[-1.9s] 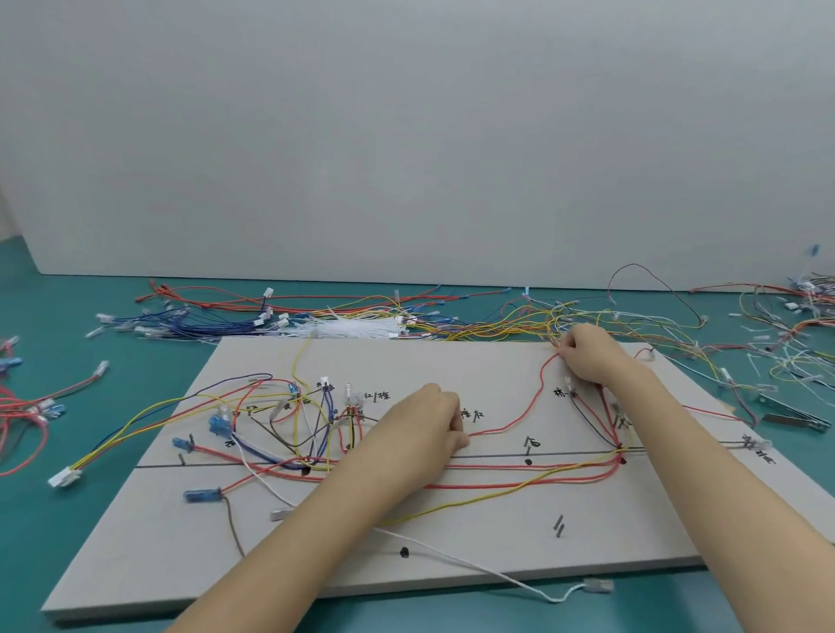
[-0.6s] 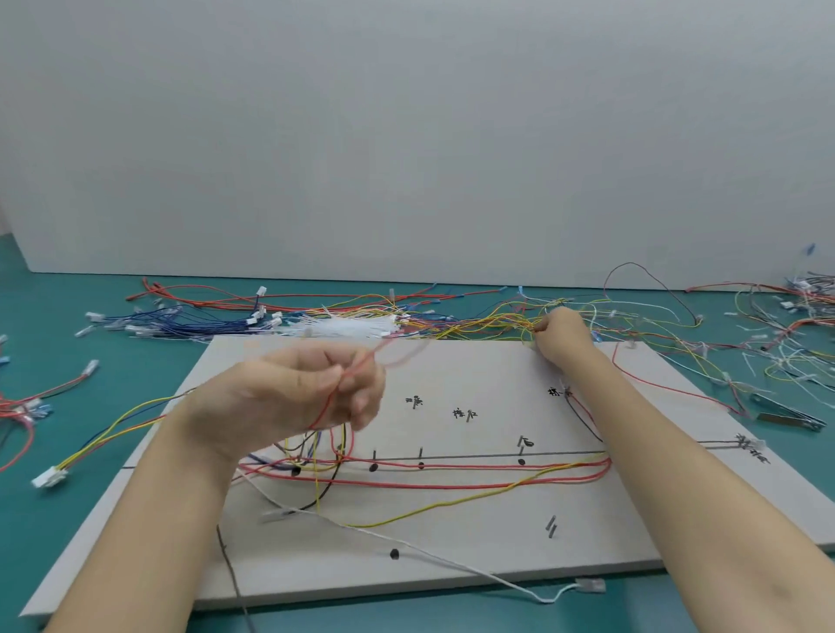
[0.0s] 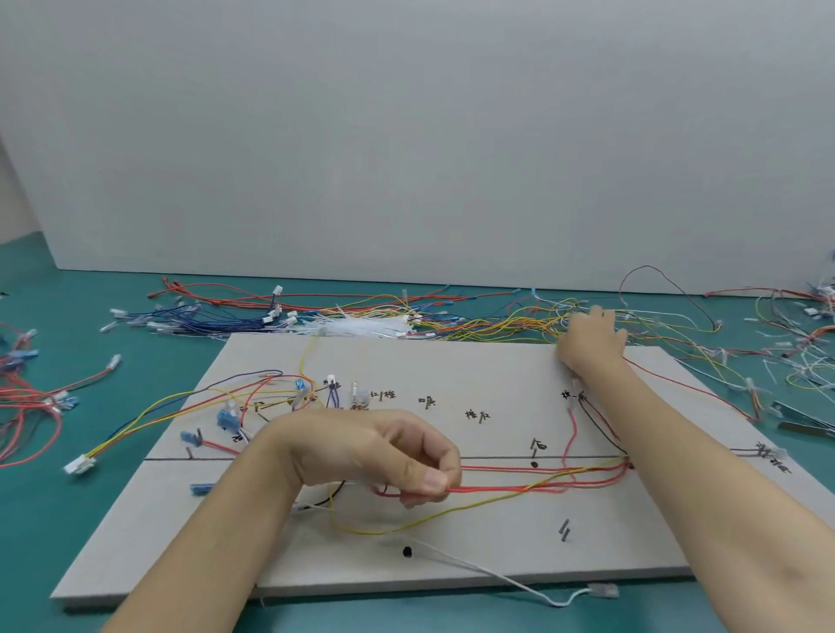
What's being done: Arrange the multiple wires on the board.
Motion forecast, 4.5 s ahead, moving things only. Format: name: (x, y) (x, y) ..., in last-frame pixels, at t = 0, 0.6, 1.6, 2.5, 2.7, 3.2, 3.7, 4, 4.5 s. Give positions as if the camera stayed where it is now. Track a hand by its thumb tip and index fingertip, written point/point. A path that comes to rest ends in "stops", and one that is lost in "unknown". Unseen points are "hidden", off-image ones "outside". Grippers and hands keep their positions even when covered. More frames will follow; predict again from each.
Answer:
yellow, red and blue wire harness with white connector: (81, 465) (209, 387) (247, 393) (202, 286) (214, 286) (257, 341) (330, 284) (284, 354) (309, 392)
left hand: (449, 485)/(437, 490) (284, 322)/(285, 332) (258, 387)/(247, 389) (194, 272)/(197, 288) (206, 278)/(214, 287) (315, 264)/(352, 259) (334, 287)/(349, 286) (383, 320)/(406, 299) (321, 324)/(333, 358)
right hand: (573, 337)/(577, 328) (391, 351)/(416, 374) (410, 331)/(409, 336) (503, 302)/(514, 319) (509, 300)/(517, 317) (446, 310)/(429, 314) (379, 364)/(402, 305) (344, 367)/(332, 346) (449, 298)/(420, 291)

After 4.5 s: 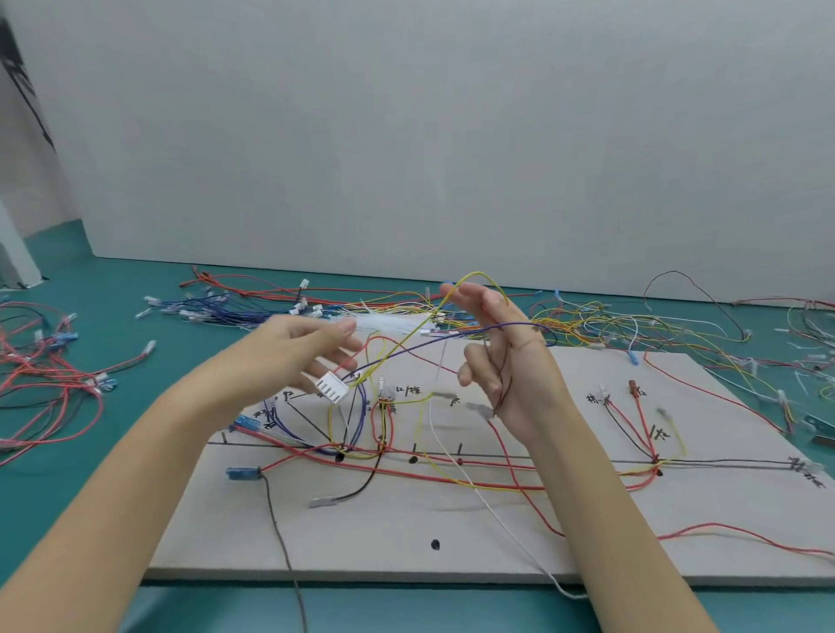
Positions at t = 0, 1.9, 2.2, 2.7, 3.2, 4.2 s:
yellow, red and blue wire harness with white connector: (342, 384) (385, 315) (400, 316) (400, 316) (447, 251) (455, 243)
left hand: (357, 317)/(364, 352) (380, 320)/(382, 335) (391, 321)/(399, 339) (394, 319)/(403, 341) (353, 317)/(342, 341) (346, 346)/(354, 359)
right hand: (482, 297)/(453, 289) (415, 327)/(435, 366) (384, 334)/(385, 356) (388, 337)/(389, 353) (481, 277)/(444, 263) (482, 281)/(454, 256)

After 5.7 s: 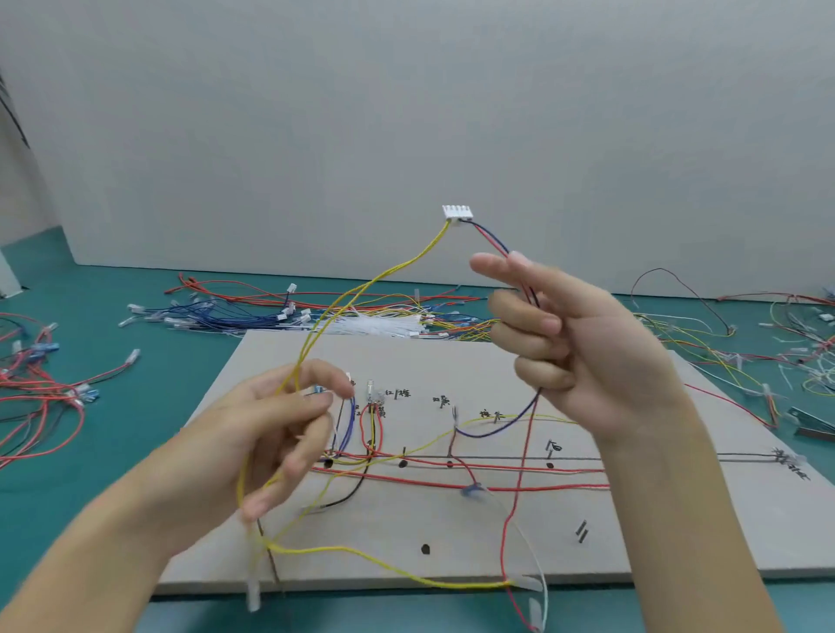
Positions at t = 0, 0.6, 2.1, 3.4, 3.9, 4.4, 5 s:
yellow, red and blue wire harness with white connector: (457, 214) (376, 274) (431, 244) (429, 191) (423, 191) (429, 156) (449, 97)
left hand: (343, 403)/(359, 397) (322, 334)/(374, 386) (398, 413)/(390, 424) (449, 494)/(463, 438) unknown
right hand: (516, 257)/(474, 260) (451, 302)/(423, 303) (498, 284)/(473, 279) (493, 249)/(469, 229) (473, 239)/(458, 218) (497, 203)/(474, 187) (521, 151)/(502, 130)

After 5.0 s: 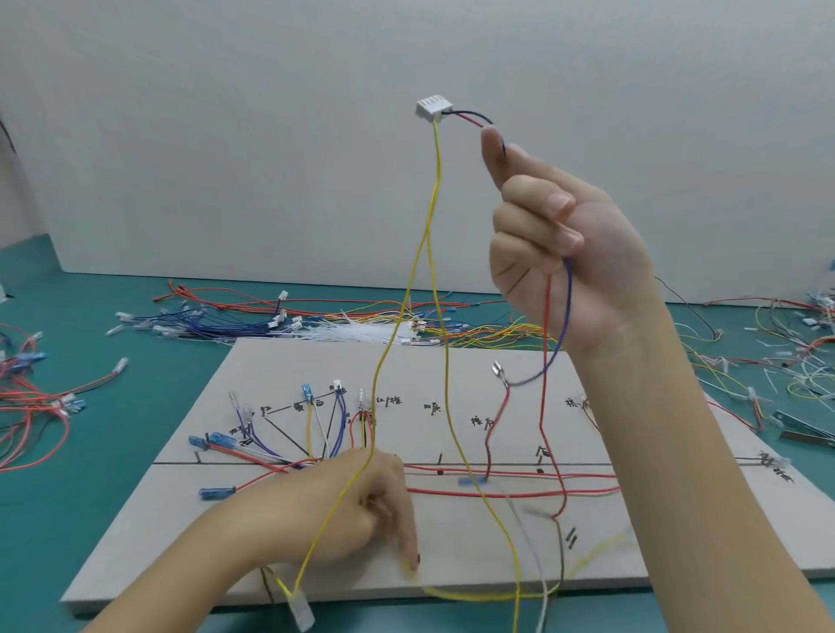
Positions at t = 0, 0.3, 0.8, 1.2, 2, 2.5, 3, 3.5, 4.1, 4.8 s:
yellow, red and blue wire harness with white connector: (434, 110) (432, 127) (369, 228) (343, 290) (282, 363) (362, 386) (336, 401) (283, 414) (290, 393) (260, 354)
left hand: (379, 504)/(433, 546) (419, 498)/(454, 498) (387, 344)/(413, 372) (302, 327)/(302, 344) (224, 394)/(225, 415) (423, 417)/(436, 417) (462, 402)/(480, 421) (439, 413)/(452, 425) (399, 400)/(430, 432) (304, 378)/(316, 341)
right hand: (505, 162)/(486, 142) (492, 174)/(474, 154) (441, 247)/(409, 253) (468, 315)/(462, 358) (521, 304)/(479, 271) (413, 327)/(409, 286) (410, 324)/(402, 319) (421, 398)/(430, 494) (418, 454)/(415, 480) (535, 328)/(535, 338)

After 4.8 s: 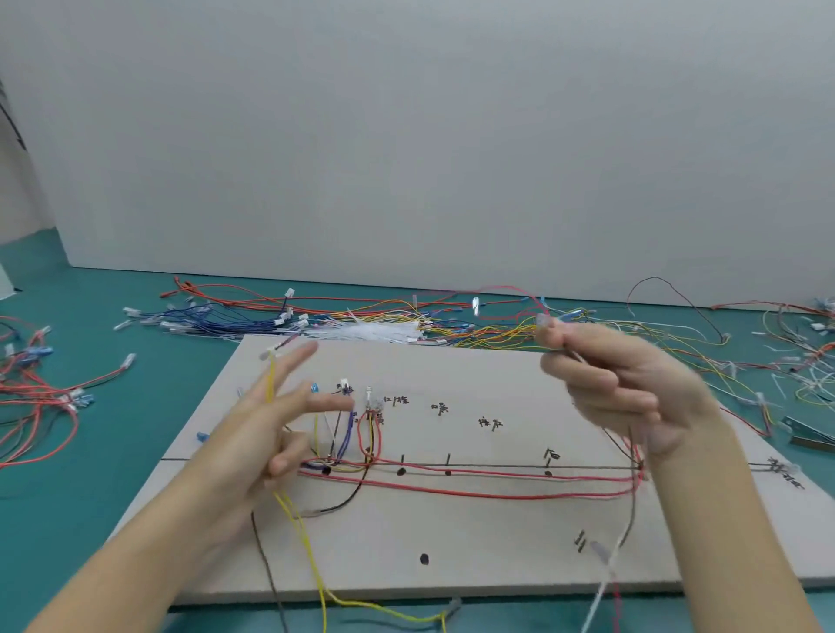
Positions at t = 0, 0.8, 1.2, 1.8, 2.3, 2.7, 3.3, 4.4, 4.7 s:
yellow, red and blue wire harness with white connector: (270, 354) (290, 372) (277, 416) (326, 387) (344, 332) (369, 376) (344, 446) (366, 428) (378, 396)
left hand: (312, 378)/(324, 341) (276, 373)/(293, 396) (244, 433)/(225, 483) (200, 390)/(240, 415) (249, 397)/(281, 416) (272, 452)/(286, 488) (285, 439)/(319, 394) (376, 473)/(386, 433) (398, 411)/(389, 391)
right hand: (547, 331)/(547, 342) (577, 331)/(578, 356) (586, 332)/(573, 328) (567, 349)/(581, 401) (413, 350)/(391, 360) (385, 368)/(363, 382) (347, 442)/(365, 457) (463, 392)/(452, 410) (434, 434)/(403, 420)

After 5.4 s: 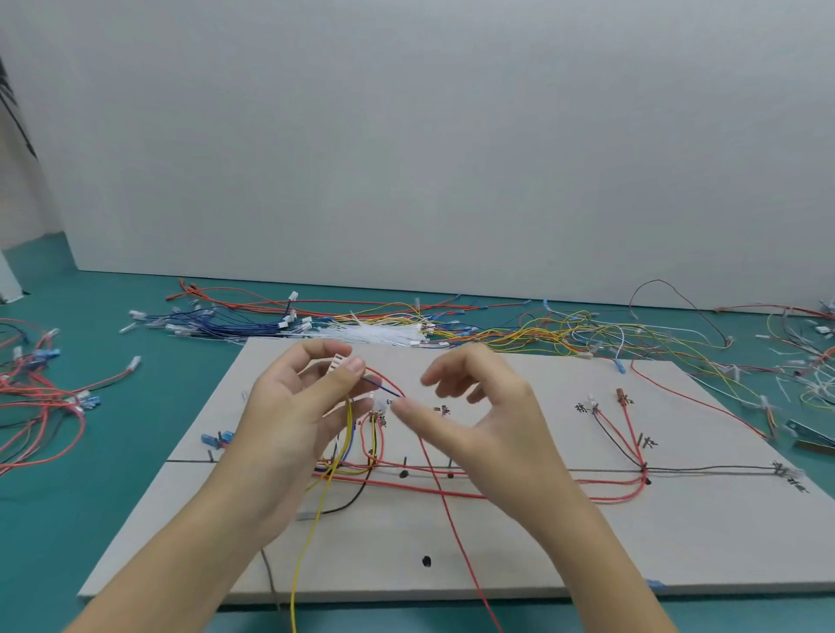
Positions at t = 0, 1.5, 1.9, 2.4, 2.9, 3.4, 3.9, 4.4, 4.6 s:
yellow, red and blue wire harness with white connector: (342, 367) (270, 388) (268, 394) (214, 431) (203, 440) (206, 452) (208, 452) (208, 457) (214, 458)
left hand: (360, 361)/(356, 350) (279, 402)/(289, 376) (279, 419)/(297, 388) (205, 443)/(196, 430) (194, 453)/(204, 430) (198, 455)/(207, 436) (218, 452)/(214, 439) (221, 461)/(212, 446) (234, 458)/(214, 452)
right hand: (397, 403)/(423, 386) (583, 339)/(561, 345) (518, 318)/(519, 323) (489, 357)/(498, 360) (473, 396)/(476, 400) (469, 406)/(472, 411) (471, 406)/(473, 410) (473, 407)/(475, 413) (477, 412)/(479, 420)

